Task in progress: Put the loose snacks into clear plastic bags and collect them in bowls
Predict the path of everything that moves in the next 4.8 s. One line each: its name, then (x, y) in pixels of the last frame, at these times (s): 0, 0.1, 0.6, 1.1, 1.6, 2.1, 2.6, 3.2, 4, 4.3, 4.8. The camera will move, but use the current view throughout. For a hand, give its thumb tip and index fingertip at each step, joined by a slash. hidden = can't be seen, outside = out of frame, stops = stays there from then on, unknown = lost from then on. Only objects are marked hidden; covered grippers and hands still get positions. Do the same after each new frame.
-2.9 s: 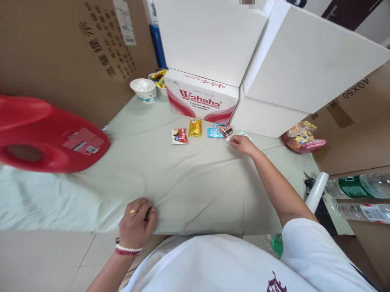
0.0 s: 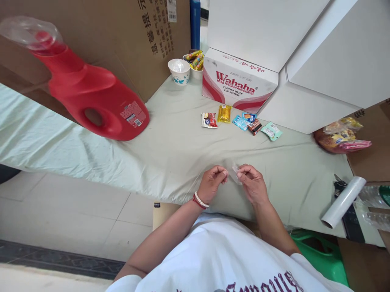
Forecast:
clear plastic bag: (233, 173) (231, 169) (236, 167) (239, 163) (244, 163) (243, 164) (245, 165) (243, 167) (246, 172) (244, 168) (244, 168)
left hand: (230, 171)/(228, 176) (231, 172)/(230, 177) (218, 166)/(215, 171) (213, 163)/(208, 166) (221, 172)/(216, 176) (214, 160)/(215, 166) (226, 172)/(226, 172) (218, 172)/(217, 172) (228, 177)/(224, 176) (222, 175)/(220, 176) (222, 173)/(218, 180)
right hand: (236, 175)/(238, 174) (233, 177)/(235, 176) (254, 165)/(256, 167) (273, 174)/(278, 175) (221, 166)/(221, 162) (224, 172)/(222, 171) (232, 173)/(225, 173) (242, 172)/(239, 175) (242, 176)/(239, 171) (225, 171)/(219, 171) (229, 173)/(224, 172)

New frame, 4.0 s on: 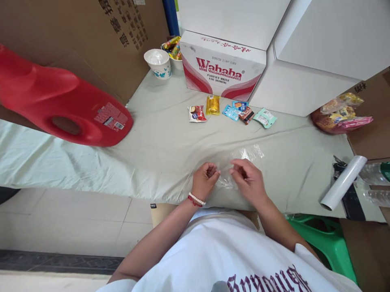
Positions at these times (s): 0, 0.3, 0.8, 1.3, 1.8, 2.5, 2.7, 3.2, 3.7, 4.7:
clear plastic bag: (239, 165) (236, 160) (231, 160) (212, 174) (221, 182) (221, 160) (226, 160) (222, 156) (213, 159) (213, 159)
red and white snack packet: (197, 114) (197, 114) (197, 114) (197, 114) (197, 114) (197, 114) (197, 114) (197, 114) (197, 114) (215, 101)
brown snack packet: (246, 116) (246, 116) (246, 116) (246, 116) (246, 116) (246, 116) (246, 116) (246, 116) (250, 126) (258, 131)
left hand: (221, 171)/(217, 171) (213, 171)/(212, 171) (213, 168)/(210, 176) (187, 176)/(181, 176) (214, 169)/(212, 170) (205, 162)/(208, 160) (212, 161)/(213, 149) (205, 158)/(204, 144) (205, 162)/(203, 146) (206, 162)/(203, 146)
right hand: (233, 170)/(229, 164) (217, 166)/(210, 166) (220, 167)/(215, 167) (248, 191)/(241, 190) (229, 170)/(227, 170) (247, 156)/(249, 162) (254, 151)/(254, 156) (265, 152)/(263, 150) (254, 132)/(249, 125) (212, 113)/(214, 103)

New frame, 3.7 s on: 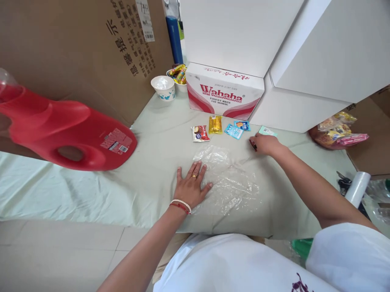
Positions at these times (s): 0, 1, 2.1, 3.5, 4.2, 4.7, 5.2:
clear plastic bag: (227, 180) (227, 180) (227, 180) (227, 180) (227, 180) (220, 180) (220, 173)
red and white snack packet: (200, 134) (221, 126) (218, 178) (216, 185) stops
light blue snack packet: (233, 131) (233, 131) (233, 131) (220, 174) (216, 174) (220, 173) (220, 173)
brown snack packet: (253, 144) (264, 150) stops
left hand: (210, 183)/(207, 166) (211, 183)/(207, 166) (206, 179)/(204, 164) (197, 182)/(196, 168) (198, 184)/(199, 170) (192, 218)/(196, 196) (192, 181)/(192, 184)
right hand: (256, 150)/(251, 142) (216, 135)/(218, 125) (223, 180)/(217, 169) (222, 182)/(219, 171) (223, 181)/(213, 168) (246, 211)/(242, 206) (247, 177)/(247, 178)

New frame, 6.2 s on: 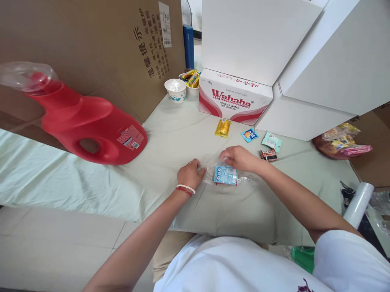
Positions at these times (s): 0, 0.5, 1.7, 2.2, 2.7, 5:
clear plastic bag: (225, 171) (230, 175) (240, 175) (298, 156) (355, 137) (355, 137)
red and white snack packet: (225, 183) hidden (243, 179) (303, 156) (355, 137) (355, 137)
light blue snack packet: (225, 175) (224, 174) (238, 173) hidden hidden hidden
paper bowl with blue pattern: (175, 90) (175, 90) (175, 90) (175, 90) (175, 90) (228, 175)
left hand: (204, 168)/(199, 167) (209, 171)/(207, 174) (242, 194)/(244, 177) unknown
right hand: (226, 162)/(221, 163) (226, 190)/(216, 185) (242, 181)/(235, 177) unknown

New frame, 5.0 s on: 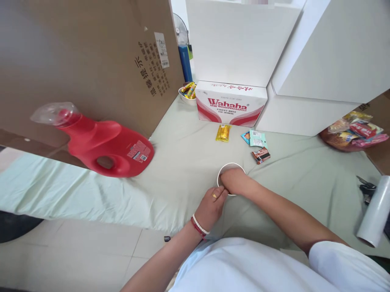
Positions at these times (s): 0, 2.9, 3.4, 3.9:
white plastic bowl: (188, 95) (188, 95) (187, 94) (188, 141)
bunch of assorted snack packets: (188, 90) (188, 90) (187, 91) (182, 137)
left hand: (221, 197)/(232, 191) (190, 108)/(190, 99) (193, 107)/(193, 103) (184, 159)/(183, 162)

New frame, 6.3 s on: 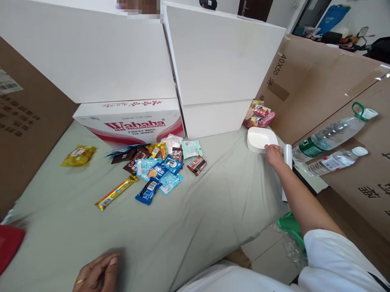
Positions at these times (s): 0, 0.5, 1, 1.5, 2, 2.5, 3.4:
yellow snack packet: (79, 156) (79, 156) (100, 155) (109, 163) stops
clear plastic bag: hidden hidden hidden (169, 142) (171, 174) (167, 217) (161, 222)

